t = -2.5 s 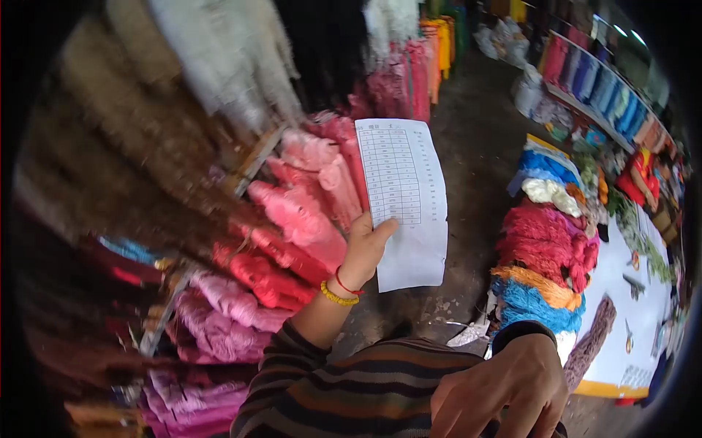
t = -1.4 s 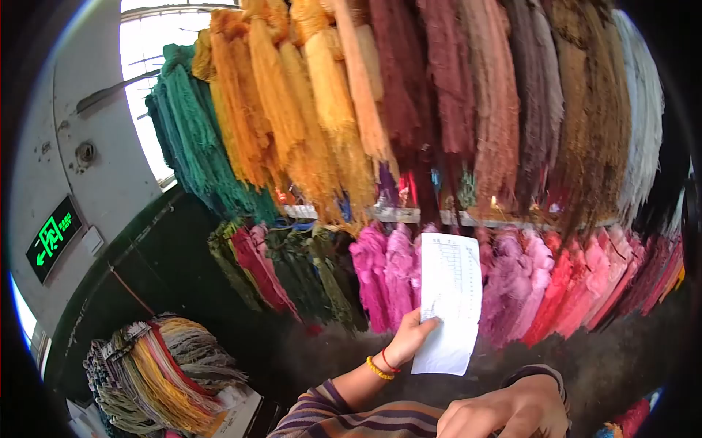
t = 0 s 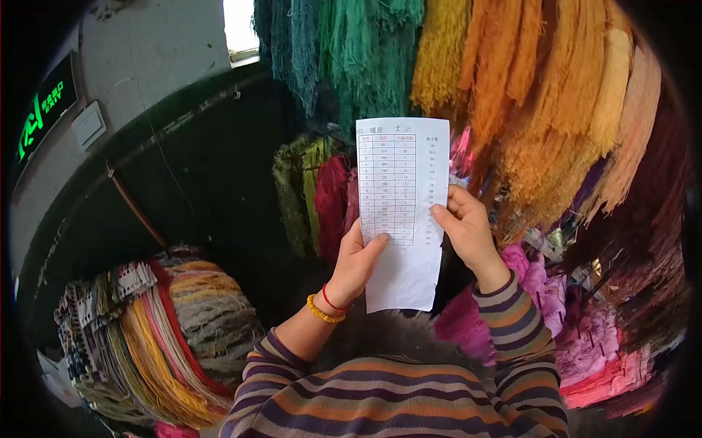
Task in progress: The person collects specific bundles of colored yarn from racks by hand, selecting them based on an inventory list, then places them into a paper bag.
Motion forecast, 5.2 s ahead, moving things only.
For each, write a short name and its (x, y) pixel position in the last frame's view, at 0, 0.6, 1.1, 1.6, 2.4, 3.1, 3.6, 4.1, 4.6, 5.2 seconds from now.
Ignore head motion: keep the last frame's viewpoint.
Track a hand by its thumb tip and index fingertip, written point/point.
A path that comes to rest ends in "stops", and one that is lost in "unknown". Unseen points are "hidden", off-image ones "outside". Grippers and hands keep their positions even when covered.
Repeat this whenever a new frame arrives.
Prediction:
white paper inventory list: (403, 214) (353, 177) (351, 184) (351, 189) (366, 159) (386, 192) (379, 193) (379, 193) (447, 226) (551, 425)
thick orange yarn skein: (494, 60) (494, 60) outside outside (482, 64) (361, 222) (352, 222) (354, 231) (399, 261) (489, 373)
thin orange yarn skein: hidden hidden hidden hidden (548, 19) (434, 184) (540, 35) (564, 52) (494, 103) hidden
left hand: (387, 237)/(389, 213) (338, 199)/(342, 180) (339, 204)/(343, 187) (339, 209)/(344, 192) (360, 180)/(365, 165) (348, 195)/(359, 185) (347, 205)/(354, 194) (351, 218)/(357, 205) (400, 255)/(418, 228) (533, 411)/(552, 394)

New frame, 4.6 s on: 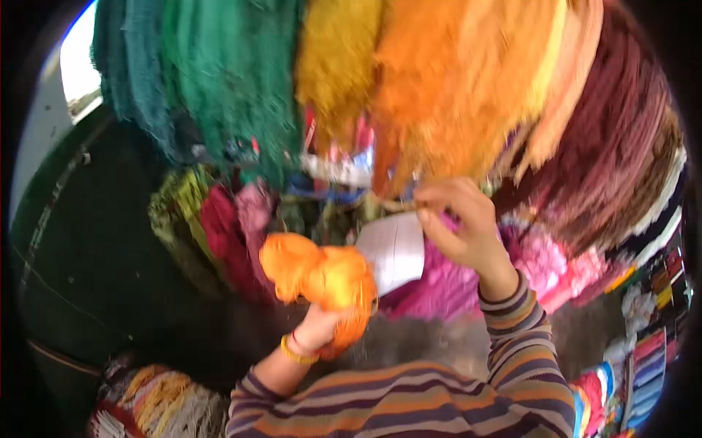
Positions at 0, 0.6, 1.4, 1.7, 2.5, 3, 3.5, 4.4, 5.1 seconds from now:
white paper inventory list: (389, 252) (553, 364) (576, 370) (585, 374) (590, 407) (600, 393) (620, 335) (635, 301) (650, 297)
thick orange yarn skein: (327, 280) (482, 346) (529, 354) (544, 353) (570, 388) (582, 374) (599, 319) (622, 290) (640, 290)
mauve-brown yarn skein: hidden outside outside outside outside outside (619, 423) (636, 336) (650, 319)
left hand: (354, 311)/(351, 261) (537, 369)/(541, 342) (576, 354)/(573, 352) (587, 352)/(580, 364) (604, 387)/(596, 388) (612, 370)/(606, 373) (623, 314)/(620, 324) (639, 288)/(636, 290) (651, 287)/(650, 291)
right hand: (427, 216)/(424, 197) (569, 353)/(567, 353) (578, 375)/(575, 375) (583, 383)/(580, 385) outside outside unknown

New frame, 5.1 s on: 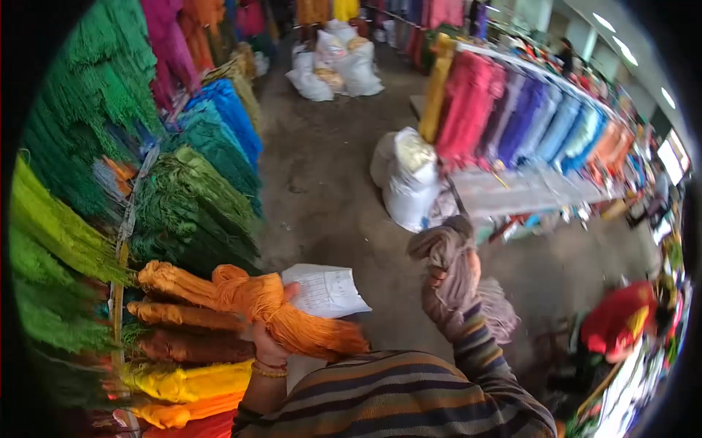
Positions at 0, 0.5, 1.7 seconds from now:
white paper inventory list: (324, 291) (302, 94) (275, 29)
thick orange yarn skein: (263, 307) (274, 101) (265, 32)
mauve-brown yarn skein: (453, 276) (385, 102) (290, 31)
left hand: (255, 315)/(282, 285) (266, 100)/(282, 99) (260, 32)/(268, 30)
right hand: (474, 245)/(442, 243) (388, 75)/(374, 79) (290, 23)/(285, 26)

